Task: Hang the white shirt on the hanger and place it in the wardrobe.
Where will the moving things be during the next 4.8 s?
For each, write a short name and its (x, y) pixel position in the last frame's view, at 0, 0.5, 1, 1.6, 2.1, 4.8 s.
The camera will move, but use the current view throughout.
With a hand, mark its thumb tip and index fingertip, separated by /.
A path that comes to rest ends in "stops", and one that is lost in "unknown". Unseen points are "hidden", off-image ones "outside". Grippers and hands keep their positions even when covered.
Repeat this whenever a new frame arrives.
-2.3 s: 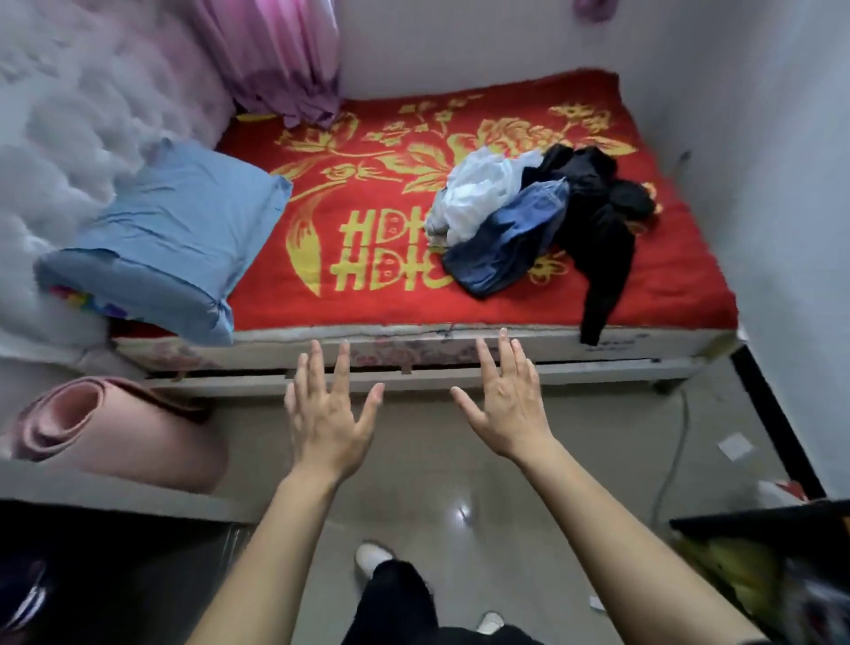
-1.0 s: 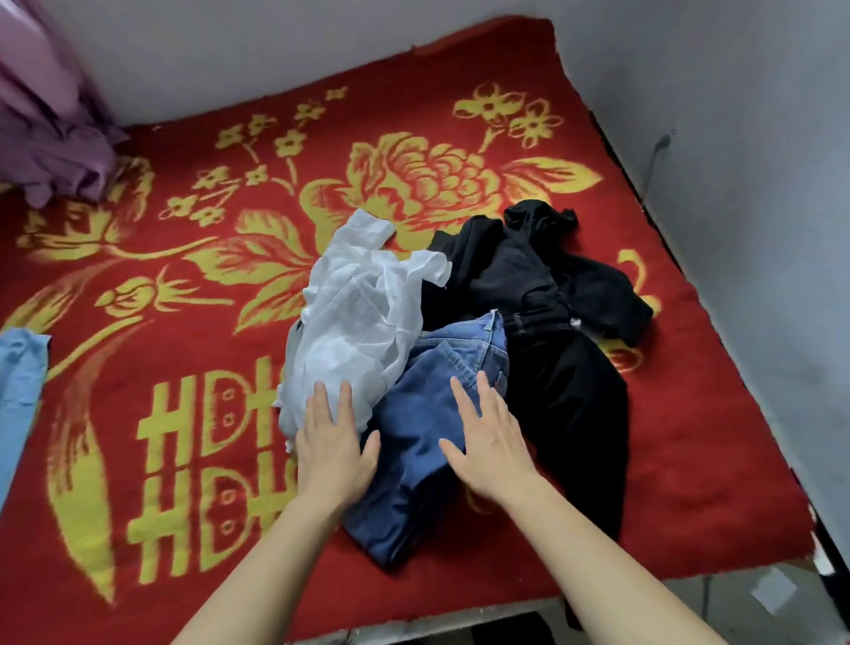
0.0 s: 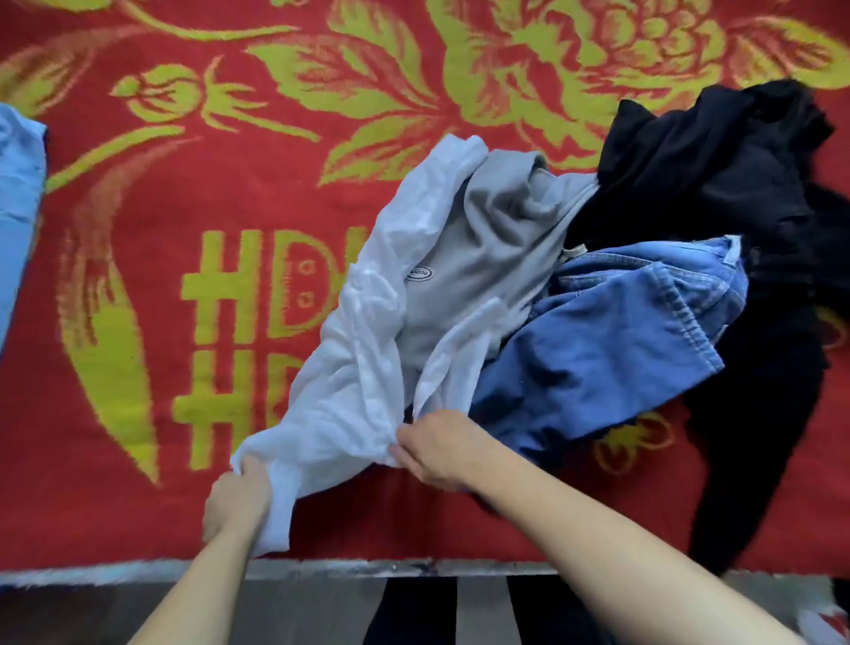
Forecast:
white shirt: (359, 359) (305, 298) (157, 119) (265, 311) (306, 346) (287, 383)
gray sweatpants: (485, 246) (485, 246) (485, 246) (467, 311) (472, 312) (496, 111)
left hand: (243, 461)/(238, 493) (199, 314)/(207, 306) (215, 323)/(197, 285) (282, 435)/(285, 406) (356, 438)/(353, 445) unknown
right hand: (393, 439)/(415, 443) (461, 308)/(469, 312) (470, 332)/(503, 309) (486, 401)/(485, 390) (466, 410)/(477, 344) unknown

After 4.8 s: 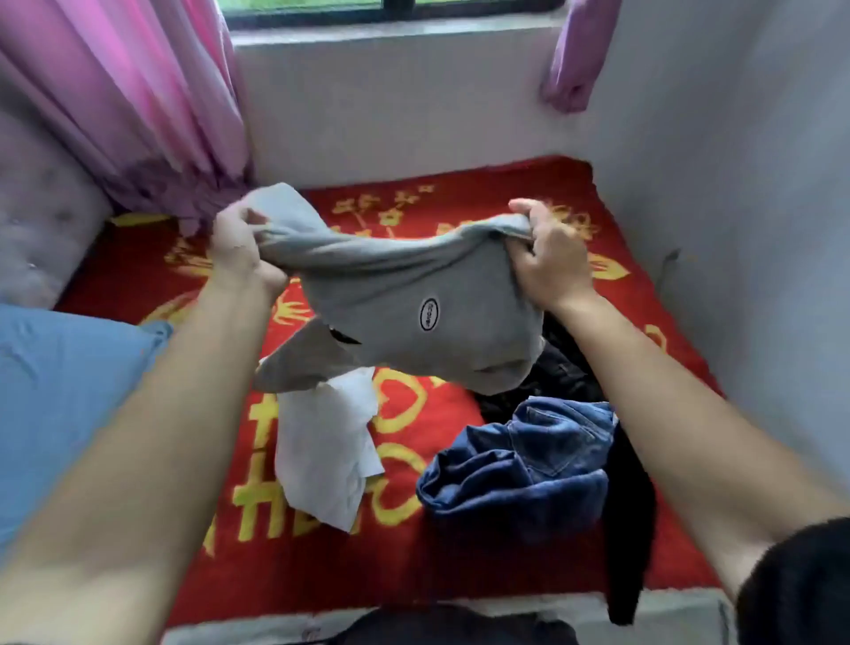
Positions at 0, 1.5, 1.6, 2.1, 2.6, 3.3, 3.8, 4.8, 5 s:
white shirt: (325, 446) (325, 446) (325, 446) (330, 440) (322, 489) (336, 452) hidden hidden hidden
gray sweatpants: (405, 306) (465, 374) (467, 380) (455, 394) (460, 394) (460, 394) (460, 394) hidden hidden
left hand: (271, 233)/(270, 223) (417, 392)/(422, 368) (420, 414)/(427, 393) (327, 477)/(304, 493) (289, 534)/(301, 528) (94, 588)/(98, 579) unknown
right hand: (511, 238)/(514, 207) (561, 318)/(566, 311) (532, 356)/(539, 348) (400, 467)/(398, 462) (350, 444)/(364, 452) (330, 218)/(350, 265) unknown

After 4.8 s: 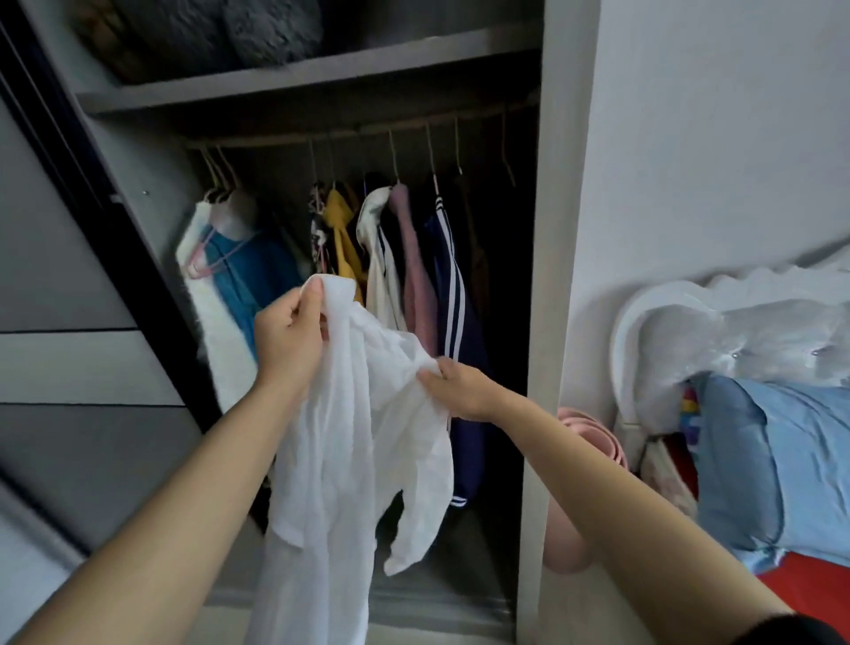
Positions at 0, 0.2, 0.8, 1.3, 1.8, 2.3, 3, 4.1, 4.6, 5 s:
white shirt: (352, 439) (341, 416) (292, 404) (272, 380) (207, 437) (221, 420) (268, 428) (234, 438) (227, 423) (226, 396)
left hand: (311, 276)/(332, 306) (261, 259)/(284, 282) (246, 361)/(248, 355) (200, 363)/(192, 387) (155, 289)/(139, 313) (153, 323)/(118, 339) (193, 358)/(191, 325) (161, 336)/(179, 329) (150, 311)/(155, 295) (161, 303)/(160, 306)
right hand: (415, 371)/(423, 383) (383, 412)/(382, 397) (281, 269)/(260, 280) (265, 251)/(257, 255) (245, 365)/(283, 335) (228, 304)/(248, 301) (252, 310)/(230, 326) (266, 330)/(282, 324) (244, 316)/(253, 334) (232, 242)/(245, 263)

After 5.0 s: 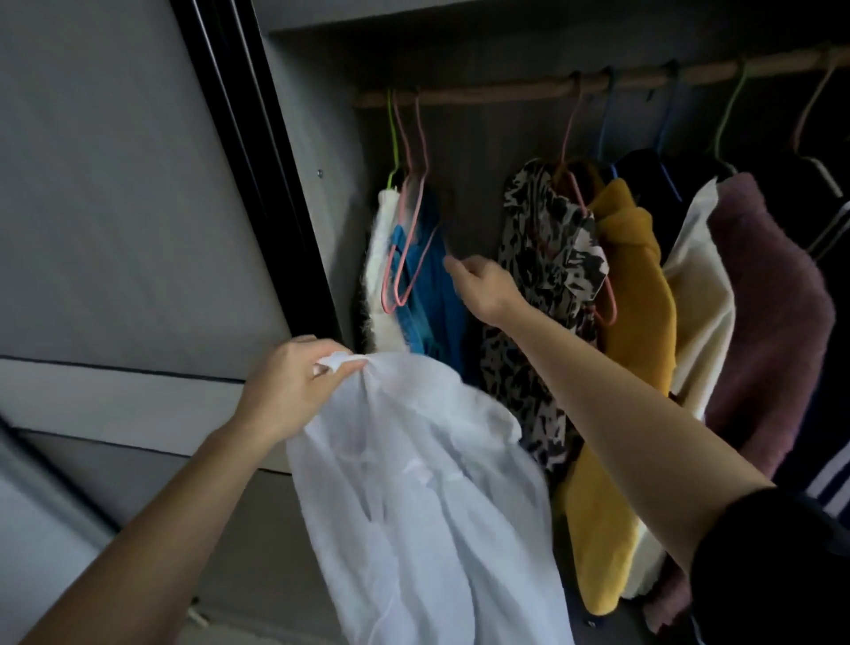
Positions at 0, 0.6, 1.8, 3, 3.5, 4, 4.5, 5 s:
white shirt: (432, 499) (419, 487) outside outside outside outside outside outside
pink plastic hanger: (422, 239) (461, 215) outside outside outside outside outside (538, 546)
left hand: (362, 362)/(356, 364) (375, 335)/(369, 342) (423, 473)/(398, 489) (568, 542)/(551, 460) (600, 543)/(585, 530) (620, 615)/(542, 582) (513, 517)/(455, 540) (460, 474)/(391, 510)
right hand: (447, 258)/(461, 291) (460, 246)/(465, 246) outside (686, 586)/(657, 644) (731, 632)/(819, 634) outside/(575, 564) outside (760, 607)/outside

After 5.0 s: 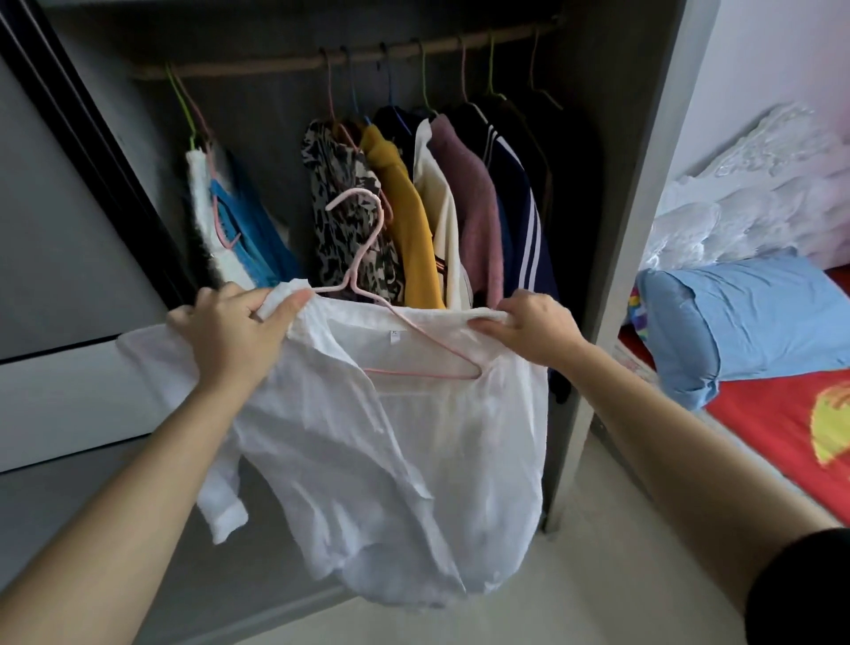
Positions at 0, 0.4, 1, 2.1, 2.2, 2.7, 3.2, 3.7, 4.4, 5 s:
white shirt: (392, 439) (402, 424) (424, 413) (406, 393) (403, 383) (431, 385) (403, 371) (379, 377) (354, 391) (364, 361)
pink plastic hanger: (365, 326) (408, 348) (414, 319) (391, 261) (398, 246) (376, 219) (368, 224) (344, 255) (321, 239) (348, 236)
left hand: (306, 292)/(270, 331) (354, 324)/(333, 342) (358, 301)/(349, 316) (323, 231)/(327, 268) (300, 221)/(316, 243) (264, 185)/(273, 203) (301, 192)/(307, 191) (287, 225)/(310, 241) (291, 211)/(296, 213) (332, 187)/(338, 208)
right hand: (471, 315)/(504, 329) (487, 276)/(509, 281) (503, 247)/(511, 271) (453, 244)/(479, 268) (461, 226)/(484, 253) (442, 204)/(460, 229) (431, 209)/(447, 230) (406, 233)/(427, 256) (378, 225)/(401, 245) (373, 216)/(361, 218)

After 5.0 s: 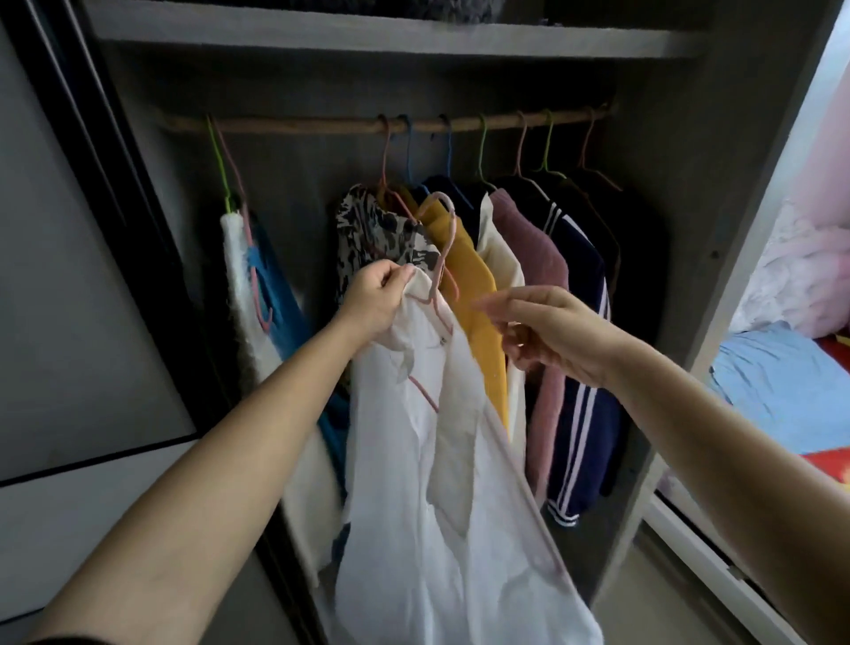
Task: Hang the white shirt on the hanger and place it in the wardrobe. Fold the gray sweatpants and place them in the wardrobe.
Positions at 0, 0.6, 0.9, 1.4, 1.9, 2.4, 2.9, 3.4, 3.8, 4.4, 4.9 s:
white shirt: (438, 479) (434, 355) (399, 325) (384, 344) (373, 351) (362, 321) (362, 321) hidden hidden hidden hidden
pink plastic hanger: (433, 326) (381, 231) (351, 184) (347, 190) (342, 197) (341, 202) hidden hidden hidden hidden hidden
left hand: (410, 266)/(412, 290) (345, 206)/(356, 215) (331, 178)/(330, 172) (354, 186)/(354, 193) (353, 206)/(349, 198) (461, 332)/(460, 303) (754, 550)/(726, 493) outside outside outside outside
right hand: (488, 311)/(468, 311) (408, 224)/(397, 231) (365, 175)/(357, 185) (374, 192)/(366, 206) (430, 222)/(438, 198) (542, 372)/(566, 344) outside outside outside outside outside

